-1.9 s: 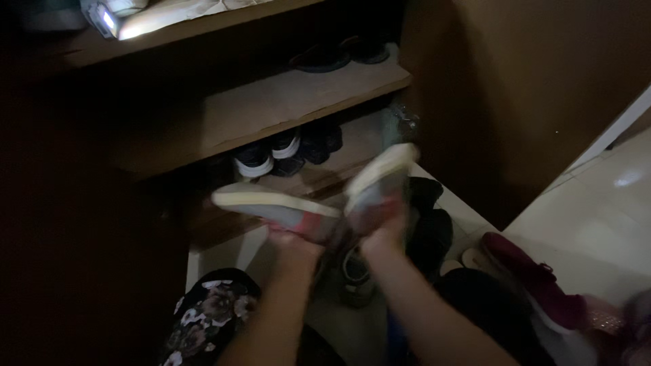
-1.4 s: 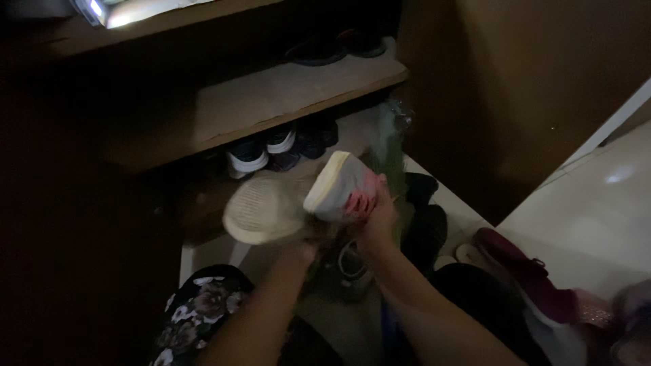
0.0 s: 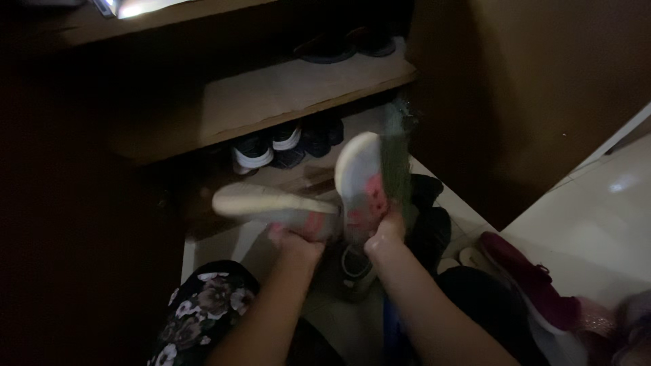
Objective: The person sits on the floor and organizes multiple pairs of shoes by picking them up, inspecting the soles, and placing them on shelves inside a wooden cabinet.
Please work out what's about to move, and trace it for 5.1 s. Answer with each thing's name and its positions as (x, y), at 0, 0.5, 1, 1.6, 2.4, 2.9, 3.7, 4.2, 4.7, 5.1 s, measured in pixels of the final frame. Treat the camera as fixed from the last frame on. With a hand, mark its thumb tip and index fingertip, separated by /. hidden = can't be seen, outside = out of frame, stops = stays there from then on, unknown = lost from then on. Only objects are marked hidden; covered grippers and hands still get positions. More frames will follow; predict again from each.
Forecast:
gray sneaker with pink laces: (277, 209) (312, 211) (311, 219) (316, 224) (313, 209) (235, 64) outside outside outside outside
gray sneaker with pink laces: (362, 188) (353, 224) (352, 229) (358, 230) (377, 219) (372, 71) outside outside outside outside
left hand: (271, 215)/(292, 202) (302, 210)/(317, 202) (327, 244)/(324, 240) (313, 271)/(316, 258) (301, 245)/(312, 228) (256, 168)/(234, 118) (170, 50)/outside outside outside outside
right hand: (392, 199)/(378, 197) (366, 220)/(351, 218) (350, 222)/(346, 231) (345, 265)/(360, 268) (384, 250)/(385, 245) (407, 153)/(409, 114) (333, 5)/outside outside outside outside

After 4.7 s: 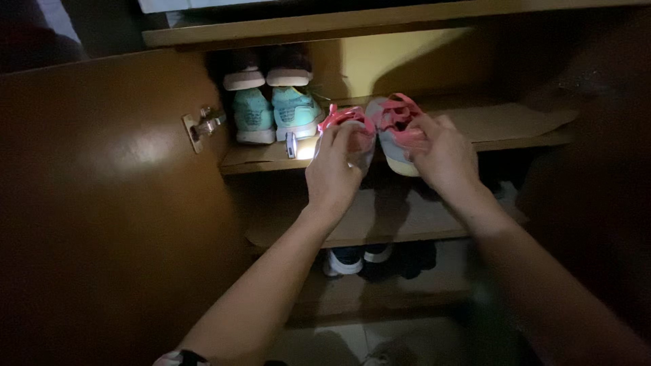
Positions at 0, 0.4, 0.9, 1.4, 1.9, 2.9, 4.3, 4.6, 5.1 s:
gray sneaker with pink laces: (346, 132) (346, 130) (347, 123) (350, 122) (353, 122) (345, 117) stops
gray sneaker with pink laces: (398, 132) (396, 128) (393, 121) (397, 118) (398, 120) (386, 115) (383, 113) stops
left hand: (350, 161)/(355, 129) (353, 171)/(360, 142) (354, 156)/(355, 139) (373, 145)/(347, 110) (369, 148)/(357, 113) (379, 151)/(354, 136) (378, 178)/(365, 138) stops
right hand: (409, 157)/(411, 128) (404, 145)/(425, 113) (404, 145)/(418, 129) (398, 145)/(413, 101) (398, 146)/(415, 106) (393, 142)/(403, 124) (372, 134)/(400, 104) stops

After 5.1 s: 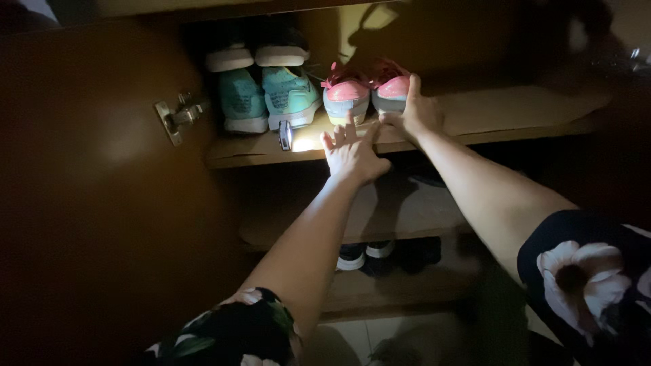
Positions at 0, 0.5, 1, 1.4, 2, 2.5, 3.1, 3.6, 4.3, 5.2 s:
gray sneaker with pink laces: (346, 95) (361, 108) (361, 108) (361, 108) (361, 108) (361, 108) hidden hidden hidden hidden
gray sneaker with pink laces: (392, 89) (413, 110) (413, 110) (413, 110) (413, 110) (413, 110) hidden hidden hidden hidden
left hand: (384, 170)/(377, 120) (387, 185)/(378, 133) (386, 253)/(378, 259) (392, 314)/(381, 305) (483, 365)/(472, 327) outside/(439, 362) outside outside outside outside
right hand: (380, 119)/(414, 76) (397, 129)/(406, 112) (406, 262)/(406, 265) (419, 305)/(413, 316) (480, 323)/(441, 316) (497, 347)/(478, 346) outside outside outside outside

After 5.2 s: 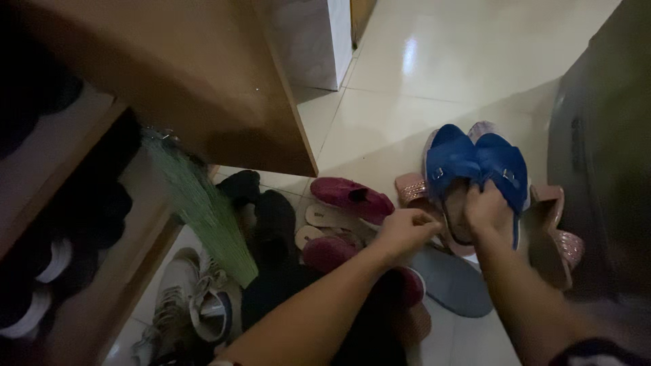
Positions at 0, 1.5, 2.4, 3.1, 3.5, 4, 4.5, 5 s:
blue buckled mule: (452, 178) (275, 182) (55, 247) outside (111, 355) (110, 365) outside outside
blue buckled mule: (501, 183) (316, 194) outside outside outside outside outside outside
left hand: (438, 227)/(433, 225) (295, 180)/(307, 178) (99, 237)/(122, 221) (83, 339)/(117, 321) (181, 319)/(197, 308) (173, 309)/(183, 304) (171, 308)/(181, 299) (152, 338)/(152, 339)
right hand: (475, 185)/(484, 183) (359, 186)/(360, 185) (167, 233)/(171, 196) (161, 302)/(174, 239) (192, 302)/(189, 269) (184, 302)/(181, 290) (142, 298)/(150, 279) (120, 321)/(132, 307)

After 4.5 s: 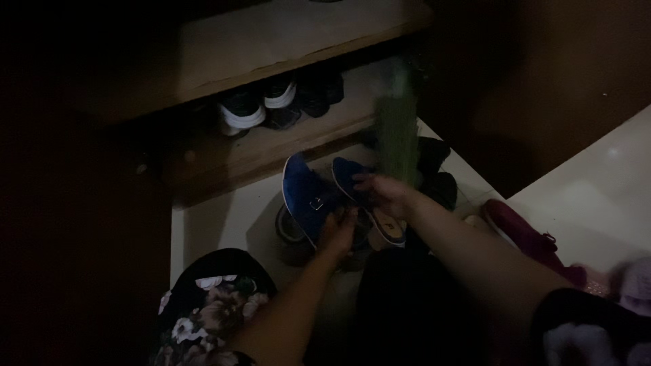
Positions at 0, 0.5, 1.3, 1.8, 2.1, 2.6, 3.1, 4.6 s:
blue buckled mule: (310, 201) (303, 200) (271, 161) (260, 94) outside hidden hidden hidden
blue buckled mule: (361, 191) (348, 195) (342, 135) (411, 47) outside hidden hidden hidden
left hand: (354, 208)/(347, 208) (335, 214)/(318, 213) (308, 194)/(280, 182) (333, 133)/(300, 122) unknown
right hand: (354, 185)/(352, 178) (348, 186)/(344, 184) (371, 112)/(346, 131) (466, 1)/(401, 51) unknown

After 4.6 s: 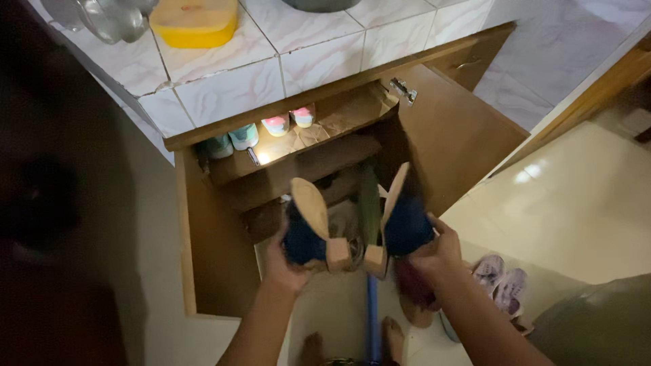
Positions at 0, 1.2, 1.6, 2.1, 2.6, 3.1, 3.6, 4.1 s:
blue buckled mule: (308, 226) (324, 239) (323, 217) (338, 220) (331, 224) (322, 225) (320, 224) (332, 212)
blue buckled mule: (403, 221) (370, 232) (378, 198) (378, 218) (377, 227) (367, 226) (365, 229) (378, 213)
left hand: (286, 227)/(302, 224) (298, 227)/(320, 227) (286, 224)/(312, 222) (327, 223)/(341, 227) (320, 221)/(328, 239) (306, 223)/(316, 229) (334, 238)/(332, 243) (343, 226)/(344, 226)
right hand: (429, 216)/(412, 212) (398, 210)/(388, 209) (407, 207)/(398, 199) (397, 224)/(384, 220) (410, 232)/(393, 224) (399, 234)/(385, 231) (394, 223)/(380, 224) (405, 206)/(383, 201)

